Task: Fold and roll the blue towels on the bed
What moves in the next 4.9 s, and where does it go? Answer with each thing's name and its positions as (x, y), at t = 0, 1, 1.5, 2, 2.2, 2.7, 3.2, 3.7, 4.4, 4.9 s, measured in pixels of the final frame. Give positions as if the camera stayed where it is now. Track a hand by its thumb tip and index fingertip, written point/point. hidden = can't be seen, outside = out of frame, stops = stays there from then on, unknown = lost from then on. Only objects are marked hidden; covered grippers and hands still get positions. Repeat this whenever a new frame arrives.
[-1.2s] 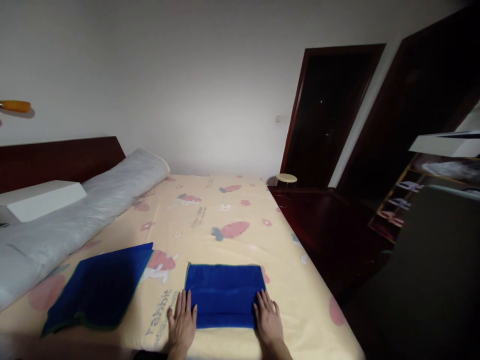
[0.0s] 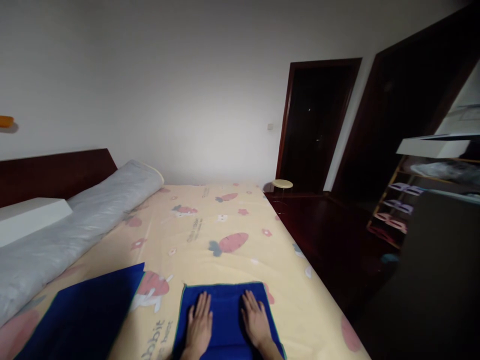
left hand: (206, 315)/(209, 297) outside/(202, 357) outside/(193, 351) unknown
right hand: (243, 310)/(242, 296) outside/(254, 356) (275, 359)/(266, 348) (264, 336)/(256, 323) (244, 348)/(233, 336) (254, 342)/(247, 323) (255, 332)/(253, 318) (248, 327)/(249, 312) (250, 321)/(248, 305) (254, 308)/(253, 296)

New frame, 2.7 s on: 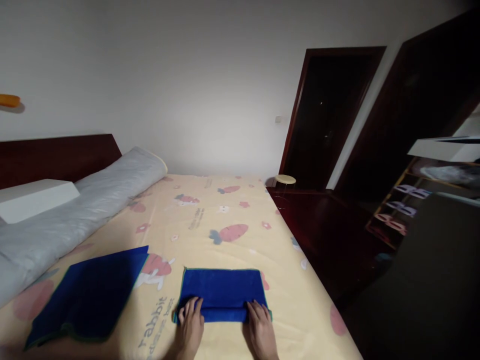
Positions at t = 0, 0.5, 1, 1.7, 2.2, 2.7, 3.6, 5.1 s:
left hand: (197, 316)/(204, 301) (196, 312)/(197, 298) (196, 307)/(199, 292) (199, 304)/(200, 289) (200, 294)/(201, 280) (207, 299)/(207, 284) (181, 328)/(194, 308) (184, 323)/(188, 314)
right hand: (248, 320)/(242, 304) (249, 312)/(248, 300) (244, 307)/(244, 295) (245, 302)/(245, 289) (249, 292)/(249, 281) (241, 298)/(241, 285) (260, 325)/(253, 313) (259, 323)/(250, 313)

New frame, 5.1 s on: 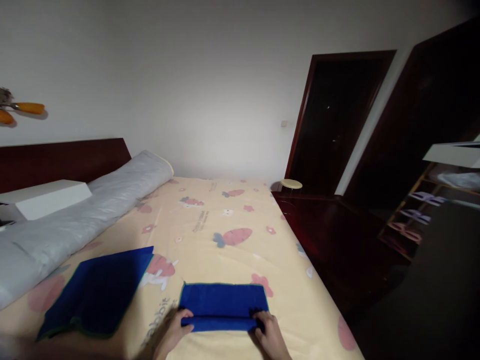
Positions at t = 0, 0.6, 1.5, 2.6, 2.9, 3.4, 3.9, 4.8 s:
left hand: (186, 326)/(190, 317) (213, 331)/(217, 310) (200, 329)/(204, 306) unknown
right hand: (261, 331)/(253, 320) (233, 333)/(223, 312) (249, 327)/(250, 306) (254, 317)/(254, 303) (228, 309)/(225, 296) (247, 303)/(247, 289) (254, 334)/(248, 314) (244, 311)/(241, 301)

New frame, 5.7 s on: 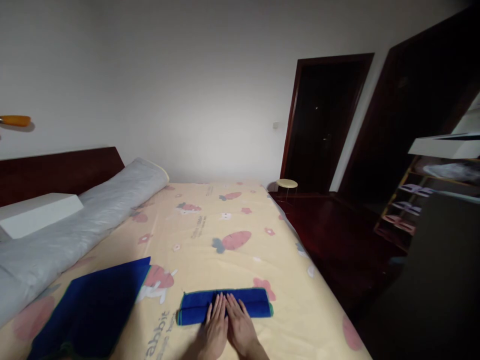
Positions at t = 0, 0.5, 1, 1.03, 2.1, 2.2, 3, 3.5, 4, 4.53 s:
blue towel with green trim: (226, 305) (226, 305) (226, 304) (226, 304) (227, 314) (227, 315) (223, 310) stops
left hand: (222, 318)/(226, 299) (202, 321)/(204, 302) (230, 325)/(231, 304) (229, 325)/(230, 304) (189, 323)/(194, 318) (190, 321)/(194, 321) (214, 325)/(221, 303) (198, 322)/(200, 300) (217, 315)/(225, 297) (191, 320)/(202, 301)
right hand: (231, 319)/(224, 300) (255, 319)/(255, 298) (232, 328)/(226, 306) (233, 327)/(227, 306) (265, 321)/(256, 314) (266, 322)/(257, 316) (231, 321)/(226, 300) (251, 311)/(246, 291) (230, 314)/(223, 297) (256, 309)/(247, 291)

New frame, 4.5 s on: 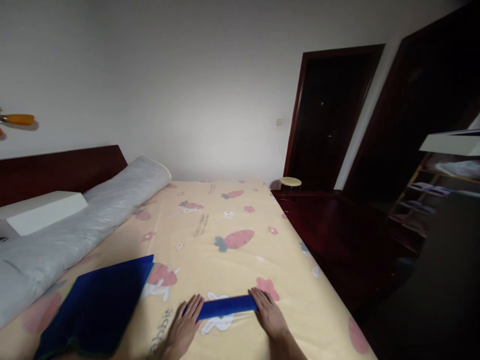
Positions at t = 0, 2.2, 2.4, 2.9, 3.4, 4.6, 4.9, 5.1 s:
blue towel with green trim: (227, 306) (288, 356) (299, 350) (310, 249) (324, 294) (329, 311) stops
blue towel with green trim: (100, 305) (100, 305) (100, 305) (100, 305) (100, 305) (100, 300) (106, 293) (106, 292)
left hand: (194, 318)/(205, 299) outside/(240, 343) outside/(240, 345) outside/(238, 344) outside/(240, 344) (110, 333)/(115, 327) (99, 288)/(101, 294) (102, 279)/(102, 286)
right hand: (259, 308)/(250, 290) (290, 278)/(285, 268) (301, 277)/(293, 269) (319, 217)/(315, 211) (361, 332)/(339, 310) unknown

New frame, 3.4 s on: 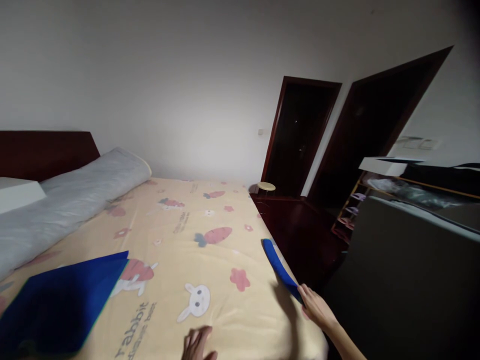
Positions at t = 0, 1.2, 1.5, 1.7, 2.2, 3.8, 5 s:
blue towel with green trim: (283, 272) (286, 284) stops
blue towel with green trim: (61, 302) (62, 299) (70, 291) (71, 289) (60, 284) (216, 300) (207, 263)
left hand: (207, 354)/(213, 327) (74, 332)/(80, 326) (64, 284)/(65, 290) (69, 273)/(67, 281) (84, 243)/(91, 245) (144, 264)/(142, 264) (123, 295)/(128, 295)

